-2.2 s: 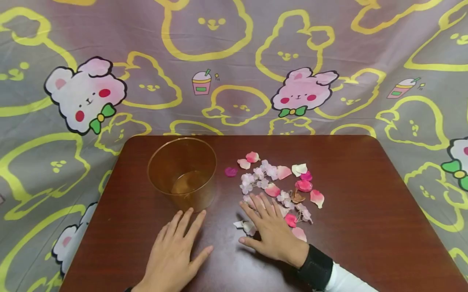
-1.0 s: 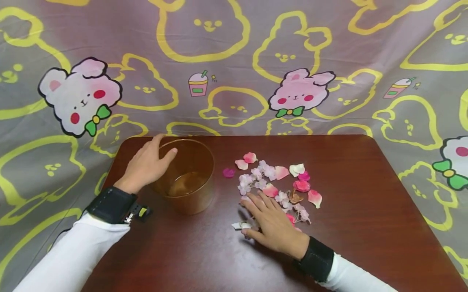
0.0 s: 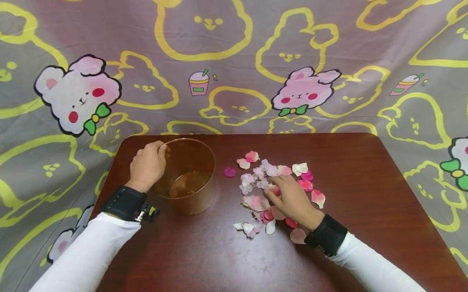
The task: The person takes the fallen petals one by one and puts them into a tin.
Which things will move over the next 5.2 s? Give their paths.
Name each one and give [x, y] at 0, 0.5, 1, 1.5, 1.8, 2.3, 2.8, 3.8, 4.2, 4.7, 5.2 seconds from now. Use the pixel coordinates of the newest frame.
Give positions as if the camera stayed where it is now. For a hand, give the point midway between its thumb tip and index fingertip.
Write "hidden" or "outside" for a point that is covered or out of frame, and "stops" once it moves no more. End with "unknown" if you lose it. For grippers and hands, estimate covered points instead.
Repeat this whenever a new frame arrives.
pink and white petal: [284, 170] [284, 170] [284, 170] [283, 173] [283, 172] [283, 166] [280, 162] [254, 163] [242, 165] [226, 162] [205, 163]
right hand: [255, 185] [265, 173] [272, 167] [272, 173] [271, 172] [274, 169] [271, 164] [246, 167] [236, 171] [221, 166] [201, 164]

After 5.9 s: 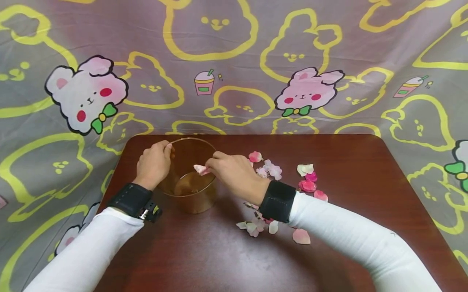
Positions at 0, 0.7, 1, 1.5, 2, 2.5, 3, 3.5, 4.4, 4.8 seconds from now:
pink and white petal: [201, 170] [203, 185] stops
right hand: [199, 169] [202, 164] [208, 158] [221, 153] [232, 150] [244, 151] [247, 154] [250, 158] [249, 159] [248, 155]

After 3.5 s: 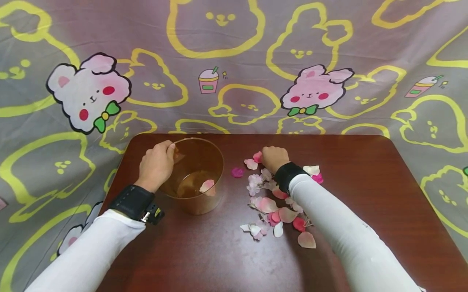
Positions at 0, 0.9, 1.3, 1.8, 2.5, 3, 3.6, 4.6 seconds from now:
coral red petal with pale edge: [258, 157] [258, 155] [256, 151] [252, 147] [244, 146] [237, 145] [230, 140] [206, 155]
right hand: [255, 158] [253, 159] [253, 155] [247, 152] [239, 152] [233, 152] [226, 147] [207, 158]

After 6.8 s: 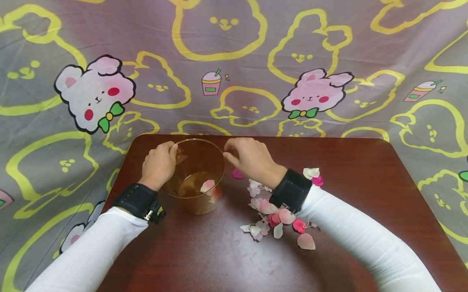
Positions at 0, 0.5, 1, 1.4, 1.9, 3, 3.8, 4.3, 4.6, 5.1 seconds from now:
magenta petal: [238, 174] [238, 174] [238, 174] [238, 174] [238, 174] [237, 176] [238, 173] [238, 169] [234, 168] [232, 167]
right hand: [215, 153] [224, 156] [227, 163] [227, 170] [228, 173] [234, 175] [232, 175] [231, 170] [228, 170] [227, 167]

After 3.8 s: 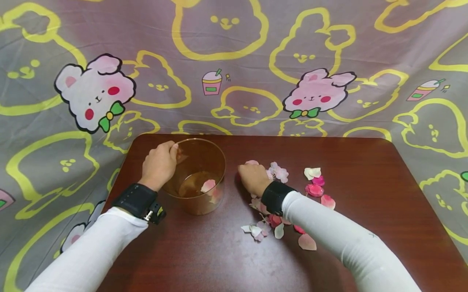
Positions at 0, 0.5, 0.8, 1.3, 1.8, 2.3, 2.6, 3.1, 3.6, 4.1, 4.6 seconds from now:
magenta petal: [239, 173] [238, 169] [235, 168] [232, 167] [229, 169] [227, 163] [225, 161] [216, 166] [210, 172] [195, 194] [195, 194]
right hand: [233, 174] [232, 170] [229, 170] [228, 167] [224, 169] [221, 164] [219, 163] [212, 168] [206, 174] stops

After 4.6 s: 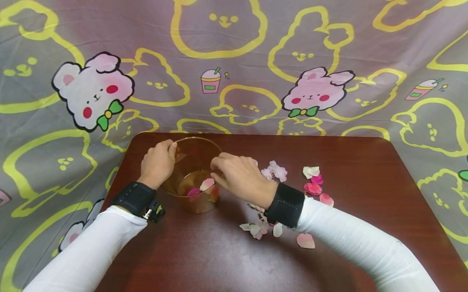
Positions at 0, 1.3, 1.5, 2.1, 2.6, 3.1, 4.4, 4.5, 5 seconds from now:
pale pink petal: [254, 162] [254, 162] [254, 162] [254, 162] [254, 162] [254, 162] [246, 162] [246, 161] [242, 159]
right hand: [205, 172] [224, 153] [227, 155] [233, 157] [237, 160] [240, 165] [241, 164] [240, 163] [238, 159]

